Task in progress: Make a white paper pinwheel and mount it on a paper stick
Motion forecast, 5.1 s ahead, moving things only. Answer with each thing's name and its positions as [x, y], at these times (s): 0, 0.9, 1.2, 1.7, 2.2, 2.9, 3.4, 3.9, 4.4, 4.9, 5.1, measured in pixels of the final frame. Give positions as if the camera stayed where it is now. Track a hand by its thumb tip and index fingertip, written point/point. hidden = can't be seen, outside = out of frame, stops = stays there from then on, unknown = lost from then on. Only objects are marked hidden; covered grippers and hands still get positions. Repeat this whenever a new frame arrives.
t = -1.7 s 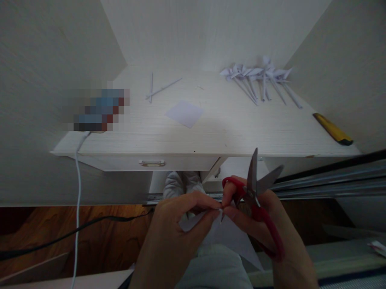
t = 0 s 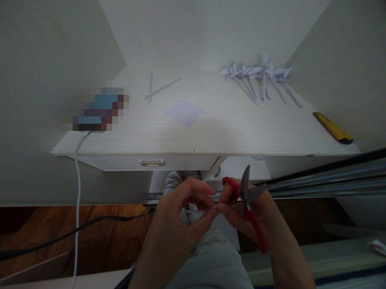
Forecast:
red-handled scissors: [245, 203] [248, 199] [247, 200] [249, 200] [250, 199] [253, 204] [252, 199] stops
white paper sheet with diagonal cuts: [220, 221] [220, 220] [220, 220] [221, 224] [223, 229] [223, 227] [225, 232] [225, 229] [225, 224] stops
left hand: [216, 208]/[213, 200] [215, 208]/[216, 210] [216, 208]/[215, 205] [216, 209]/[216, 206] [219, 209]/[216, 207] [220, 209]/[216, 202] [217, 209]/[218, 203] [219, 209]/[218, 212] stops
right hand: [217, 206]/[223, 208] [218, 205]/[223, 209] [218, 207]/[224, 211] [218, 204]/[225, 211] [218, 207]/[225, 213] [219, 208]/[226, 214] [219, 206]/[225, 213] [219, 206]/[228, 215] [219, 203]/[227, 211] stops

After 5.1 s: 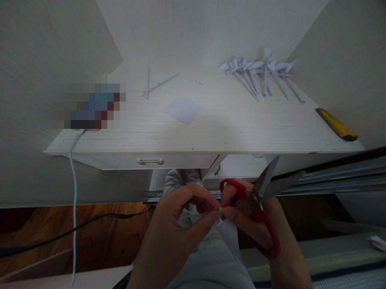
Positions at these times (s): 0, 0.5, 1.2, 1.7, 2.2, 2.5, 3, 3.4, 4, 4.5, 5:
red-handled scissors: [256, 201] [257, 203] [258, 203] [255, 199] [253, 207] [262, 214] [270, 191] [272, 198] [286, 216] [279, 212] [267, 210]
white paper sheet with diagonal cuts: [223, 228] [224, 228] [222, 227] [220, 220] [221, 215] [225, 224] [230, 256] [230, 261] [229, 262] [229, 257] [222, 256]
left hand: [215, 210]/[218, 213] [216, 211]/[218, 213] [218, 210]/[218, 209] [212, 206]/[215, 209] [209, 202]/[216, 206] [216, 203]/[227, 209] [222, 218]/[225, 223] [227, 224]/[225, 227] [224, 220]/[226, 221] [229, 222]/[226, 221] [222, 222]/[224, 225]
right hand: [217, 207]/[224, 212] [219, 206]/[227, 214] [218, 208]/[224, 215] [219, 204]/[223, 209] [221, 201]/[229, 207] [224, 200]/[232, 210] [234, 216]/[234, 217] [230, 225]/[230, 224] [231, 227]/[235, 229] [226, 215]/[233, 222] [249, 223]/[235, 213]

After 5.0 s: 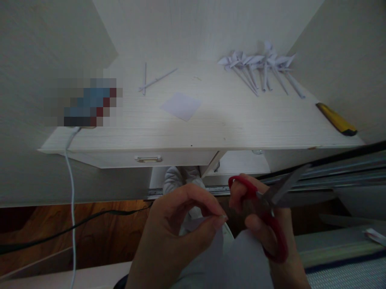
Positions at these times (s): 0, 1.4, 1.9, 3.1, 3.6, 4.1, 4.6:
red-handled scissors: [266, 205] [229, 206] [237, 209] [259, 203] [253, 191] [256, 181] [261, 179]
white paper sheet with diagonal cuts: [220, 252] [202, 238] [204, 239] [217, 232] [222, 220] stops
left hand: [221, 217]/[222, 220] [218, 206]/[215, 217] [215, 205]/[216, 212] [219, 204]/[218, 205] [214, 202]/[221, 197] [215, 202]/[221, 197] [217, 202]/[223, 203]
right hand: [247, 218]/[233, 208] [229, 208]/[224, 203] [231, 205]/[231, 207] [231, 216]/[231, 209] [216, 203]/[225, 198] [223, 198]/[230, 193] [229, 196]/[228, 192]

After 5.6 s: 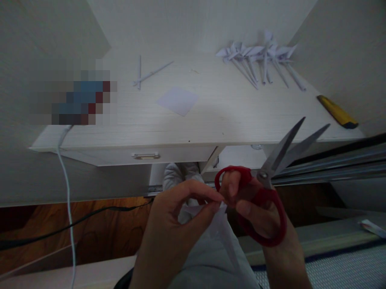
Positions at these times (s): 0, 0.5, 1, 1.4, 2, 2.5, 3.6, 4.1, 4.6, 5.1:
red-handled scissors: [264, 178] [258, 181] [264, 179] [267, 180] [279, 187] [277, 182] [280, 188] [280, 185] [260, 174] [250, 179]
white paper sheet with diagonal cuts: [219, 225] [220, 217] [215, 214] [218, 214] [224, 228] [225, 241] [222, 232] [223, 236] [209, 204] [188, 235]
left hand: [214, 201]/[222, 205] [218, 201]/[224, 202] [217, 198]/[218, 199] [213, 199]/[216, 201] [226, 210]/[213, 190] [222, 206]/[212, 187] [221, 206]/[212, 186] [217, 198]/[215, 193] [201, 182]/[208, 185] [200, 190]/[200, 194]
right hand: [234, 209]/[230, 197] [221, 204]/[226, 196] [219, 201]/[229, 192] [221, 198]/[232, 194] [226, 212]/[241, 201] [225, 203]/[241, 196] [224, 208]/[241, 199] [221, 198]/[241, 195] [212, 175]/[227, 178] [233, 203]/[230, 192]

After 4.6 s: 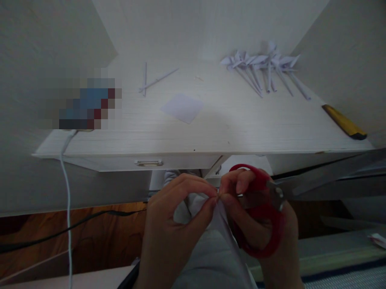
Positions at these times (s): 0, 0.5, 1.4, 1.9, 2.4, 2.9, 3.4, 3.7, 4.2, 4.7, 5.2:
red-handled scissors: [276, 196] [263, 198] [240, 227] [236, 229] [235, 265] [254, 212] [239, 235] [239, 237] [237, 231] stops
white paper sheet with diagonal cuts: [219, 225] [198, 262] outside outside [209, 262] outside outside outside outside outside outside
left hand: [208, 197]/[218, 203] [209, 208]/[210, 215] [217, 229]/[224, 245] [216, 233]/[219, 249] [206, 225]/[204, 235] [211, 241]/[212, 257] [212, 255]/[218, 258] [220, 252]/[218, 260] [219, 240]/[220, 245] [222, 237]/[223, 243] [223, 243]/[226, 248]
right hand: [221, 192]/[239, 197] [247, 228]/[239, 208] [250, 227]/[248, 228] [241, 227]/[244, 230] [256, 262]/[237, 255] [241, 219]/[258, 224] [243, 232]/[243, 229] [243, 235]/[241, 230] [239, 232]/[239, 226] [244, 232]/[240, 224] [252, 237]/[241, 227]

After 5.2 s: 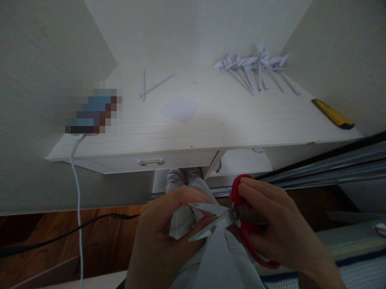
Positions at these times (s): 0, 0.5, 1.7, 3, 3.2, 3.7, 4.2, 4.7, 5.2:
red-handled scissors: [232, 215] [230, 214] [235, 211] [243, 182] [243, 183] [246, 181] [237, 191] [228, 179] [237, 190]
white paper sheet with diagonal cuts: [215, 258] [213, 257] [208, 253] [222, 224] [222, 225] [223, 232] [205, 233] [208, 212] [216, 242]
left hand: [216, 218]/[218, 220] [214, 216]/[216, 219] [211, 215]/[216, 215] [213, 202]/[221, 204] [215, 202]/[219, 208] [215, 206]/[218, 209] [199, 201]/[203, 196] [200, 194]/[207, 195] [216, 223]/[212, 226]
right hand: [246, 218]/[234, 209] [245, 215]/[233, 209] [249, 210]/[246, 213] [217, 203]/[229, 199] [217, 201]/[227, 199] [216, 205]/[228, 200] [225, 213]/[227, 204] [210, 197]/[221, 192] [215, 214]/[230, 206]

